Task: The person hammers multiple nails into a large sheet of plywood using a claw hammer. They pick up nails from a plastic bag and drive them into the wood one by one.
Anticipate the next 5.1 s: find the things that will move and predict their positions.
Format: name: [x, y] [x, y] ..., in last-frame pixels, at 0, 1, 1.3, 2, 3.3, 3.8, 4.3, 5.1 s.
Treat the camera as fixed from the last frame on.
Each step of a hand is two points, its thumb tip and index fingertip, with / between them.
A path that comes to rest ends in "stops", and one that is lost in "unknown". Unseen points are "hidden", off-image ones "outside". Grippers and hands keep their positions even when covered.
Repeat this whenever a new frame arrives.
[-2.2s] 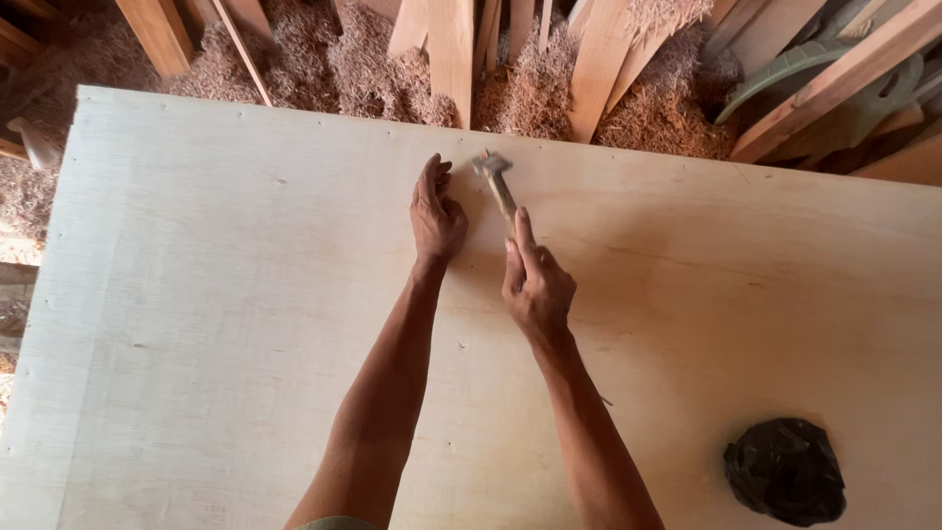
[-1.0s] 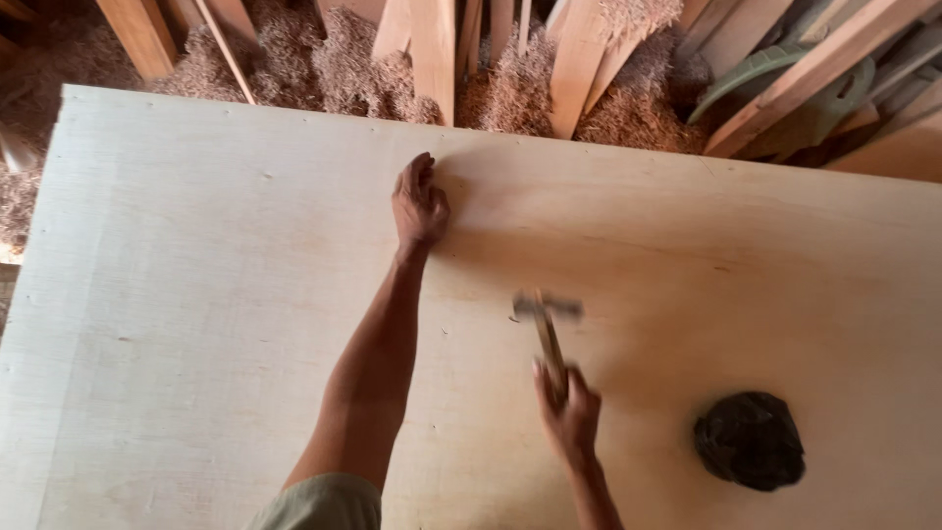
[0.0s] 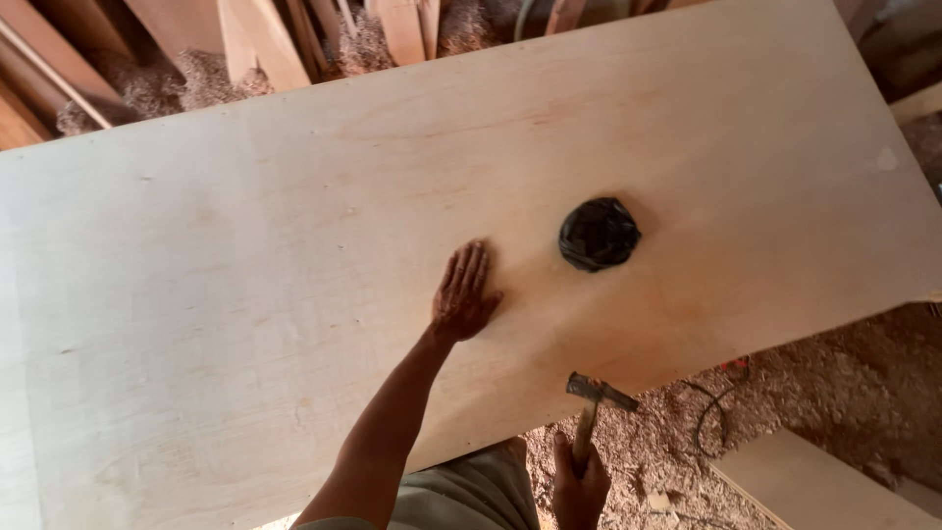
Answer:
hammer with wooden handle: [587, 421] [803, 453] [797, 497] [718, 343] [712, 325] [681, 324] [658, 342] [672, 330]
left hand: [498, 293]/[481, 251] [666, 297]/[648, 257] [663, 261]/[643, 223] [592, 281]/[566, 253] [622, 293]/[561, 265] [626, 291]/[562, 262] [630, 286]/[565, 256] [471, 253]/[472, 249]
right hand: [560, 435]/[560, 456] [787, 483]/[791, 508] [773, 521]/outside [739, 377]/[728, 366] [732, 355]/[733, 327] [704, 353]/[701, 324] [685, 365]/[677, 335] [695, 356]/[688, 327]

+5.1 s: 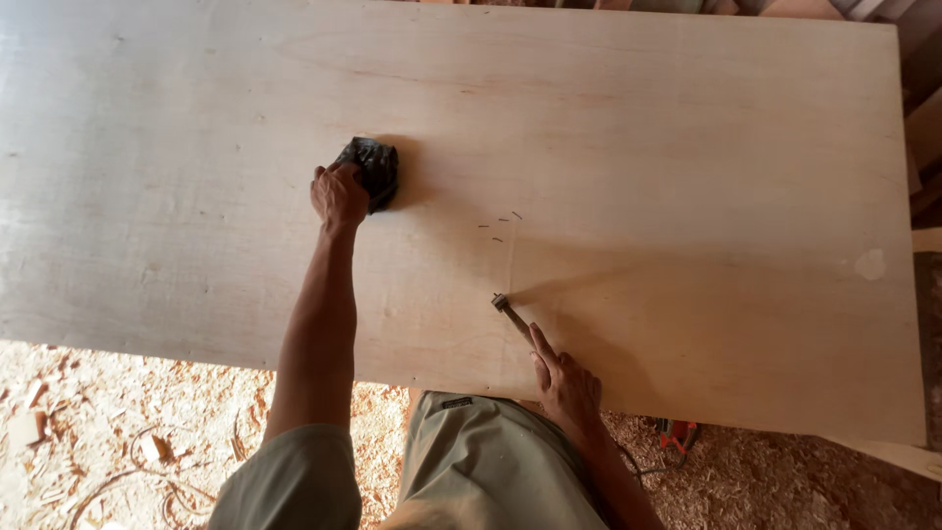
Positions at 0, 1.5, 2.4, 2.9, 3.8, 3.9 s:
left hand: [351, 175]/[356, 172] [441, 277]/[441, 278] [458, 292]/[458, 288] [490, 316]/[494, 309] [505, 332]/[483, 269] [506, 335]/[483, 262]
right hand: [533, 359]/[535, 323] [523, 366]/[528, 330] [535, 373]/[542, 338] [540, 370]/[551, 335] stops

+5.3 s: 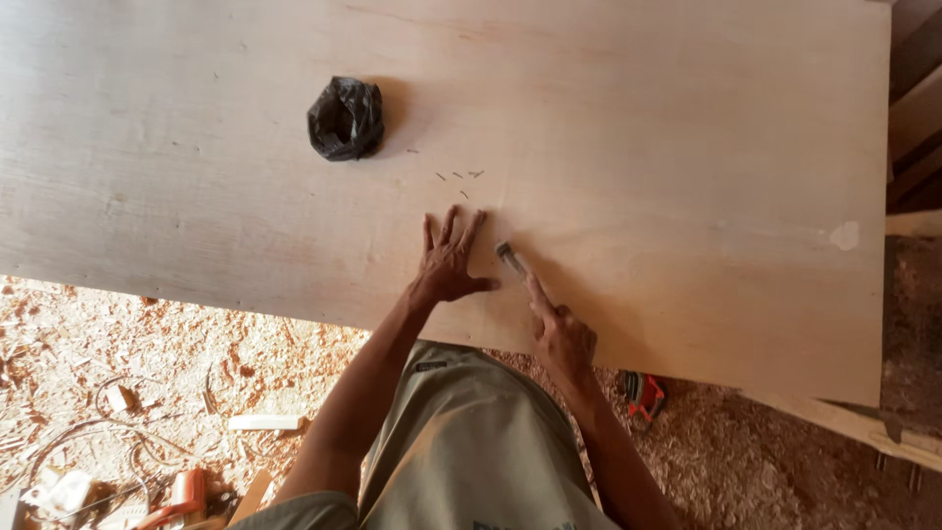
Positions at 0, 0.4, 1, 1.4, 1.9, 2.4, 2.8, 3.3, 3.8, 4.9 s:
hammer with wooden handle: [520, 269] [525, 270] [519, 231] [550, 238] [548, 235] [530, 209] [537, 217] [534, 215] [528, 216] [539, 197]
small metal nail: [440, 177] [441, 174] [483, 190] [512, 202] [512, 196] [510, 196] hidden hidden hidden [508, 197]
left hand: [499, 289]/[476, 210] [434, 180]/[437, 173] [455, 197]/[463, 186] [504, 205]/[507, 199] [505, 200]/[506, 193] [501, 203]/[497, 181] [516, 226]/[480, 173] [521, 230]/[467, 165] [523, 229]/[471, 164] [498, 222]/[446, 177]
right hand: [533, 309]/[537, 275] [535, 308]/[544, 276] [525, 266]/[537, 233] [553, 275]/[566, 245] [552, 273]/[564, 244] [538, 249]/[548, 218] [543, 255]/[552, 224] [543, 255]/[551, 224] [537, 253]/[547, 221] [549, 239]/[555, 202]

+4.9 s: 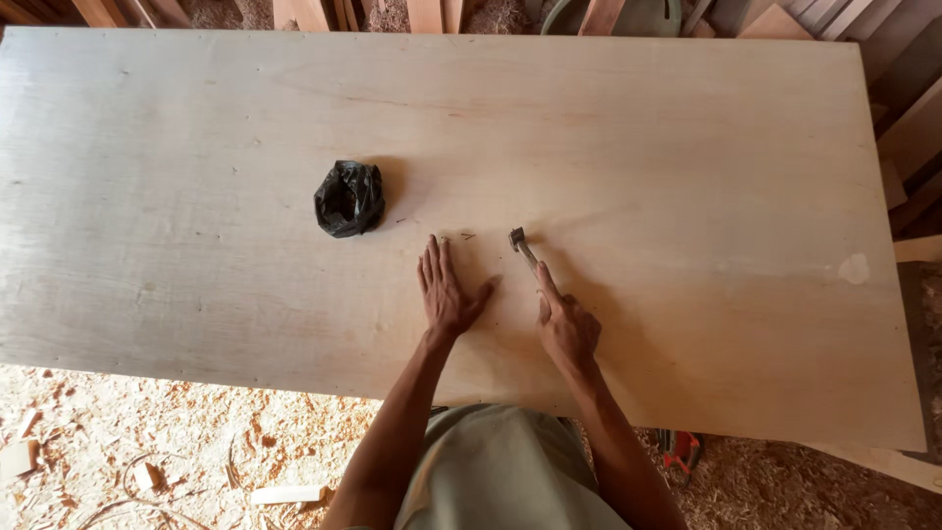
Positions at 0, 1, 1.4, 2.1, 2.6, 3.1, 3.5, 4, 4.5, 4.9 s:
hammer with wooden handle: [530, 258] [509, 237] [513, 222] [514, 217] [515, 215] [531, 231] [535, 243] [533, 211] [520, 203] [527, 199]
small metal nail: [444, 244] [444, 244] [444, 244] [444, 244] [441, 233] [472, 219] [496, 207] [500, 206] [500, 203] hidden
left hand: [493, 282]/[441, 243] [383, 217]/[383, 211] [386, 222]/[383, 218] [424, 229]/[424, 227] [435, 223]/[437, 219] [489, 193]/[493, 186] [495, 195]/[499, 190] [497, 196]/[497, 180] [496, 197]/[492, 177] [521, 233]/[469, 161]
right hand: [542, 296]/[545, 262] [518, 270]/[525, 240] [518, 255]/[527, 226] [518, 253]/[529, 223] [520, 251]/[532, 221] [533, 266]/[546, 234] [537, 280]/[552, 250] [535, 249]/[548, 221] [527, 239]/[535, 212] [531, 233]/[543, 203]

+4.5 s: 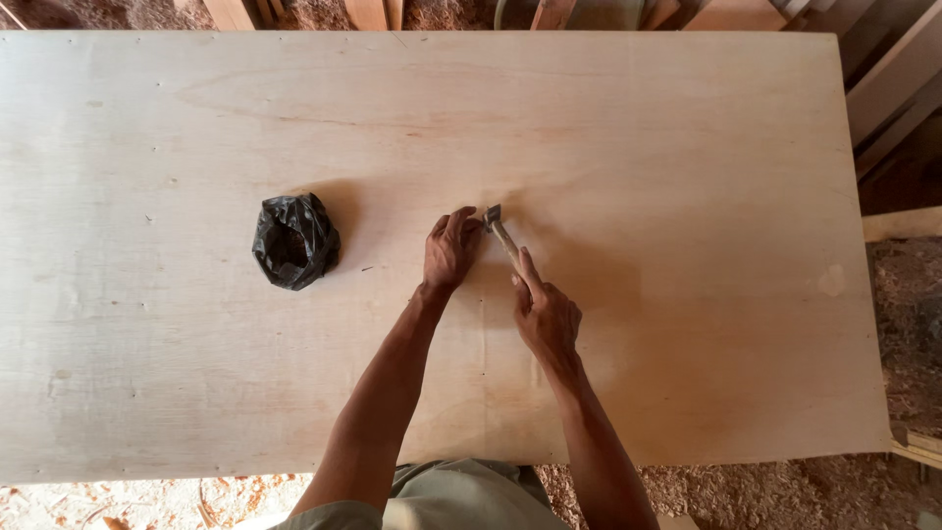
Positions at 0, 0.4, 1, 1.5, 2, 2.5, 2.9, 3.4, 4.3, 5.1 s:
hammer with wooden handle: [508, 243] [516, 243] [519, 242] [505, 239] [506, 240] [509, 205] [511, 182] [519, 202] [487, 146] [501, 141]
small metal nail: [368, 268] [368, 268] [368, 268] [368, 268] [349, 281] [406, 229] [451, 187] [458, 168] [468, 139] [478, 147]
left hand: [479, 231]/[473, 211] [510, 268]/[446, 191] [515, 266]/[443, 192] [509, 260]/[440, 194] [340, 276]/[337, 271] [370, 266]/[374, 261] [443, 190]/[447, 185] [463, 139]/[466, 136] [465, 143]/[460, 117] [500, 175]/[438, 118]
right hand: [518, 283]/[525, 252] [522, 280]/[535, 249] [526, 277]/[538, 246] [523, 279]/[521, 242] [515, 279]/[520, 246] [516, 248]/[527, 213] [518, 226]/[528, 185] [524, 246]/[536, 209] [495, 190]/[503, 157] [509, 177]/[520, 141]

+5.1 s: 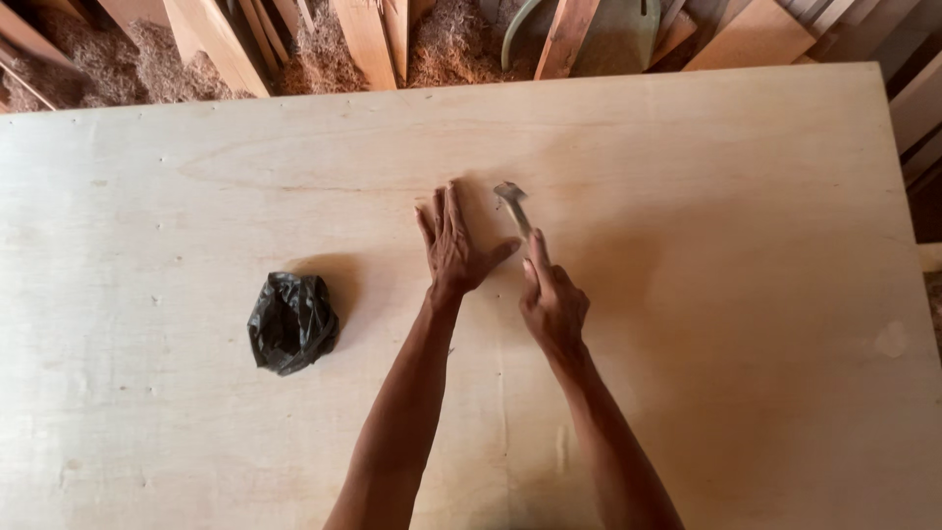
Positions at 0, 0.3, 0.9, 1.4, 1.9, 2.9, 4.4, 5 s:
hammer with wooden handle: [520, 218] [514, 224] [508, 210] [501, 208] [528, 204] [537, 177] [518, 100] [503, 120]
small metal nail: [452, 350] [452, 350] [452, 350] [452, 350] [423, 304] [496, 107] hidden hidden
left hand: [517, 241]/[451, 181] [517, 242]/[447, 181] [474, 290]/[460, 263] [408, 347]/[407, 338] [415, 309]/[421, 303] [497, 106]/[499, 101] [469, 122]/[466, 82] [421, 267]/[415, 246]
right hand: [527, 255]/[540, 220] [525, 263]/[529, 224] [515, 250]/[521, 215] [507, 251]/[514, 215] [523, 243]/[543, 209] [535, 222]/[553, 191] [523, 151]/[535, 110] [514, 167]/[516, 123]

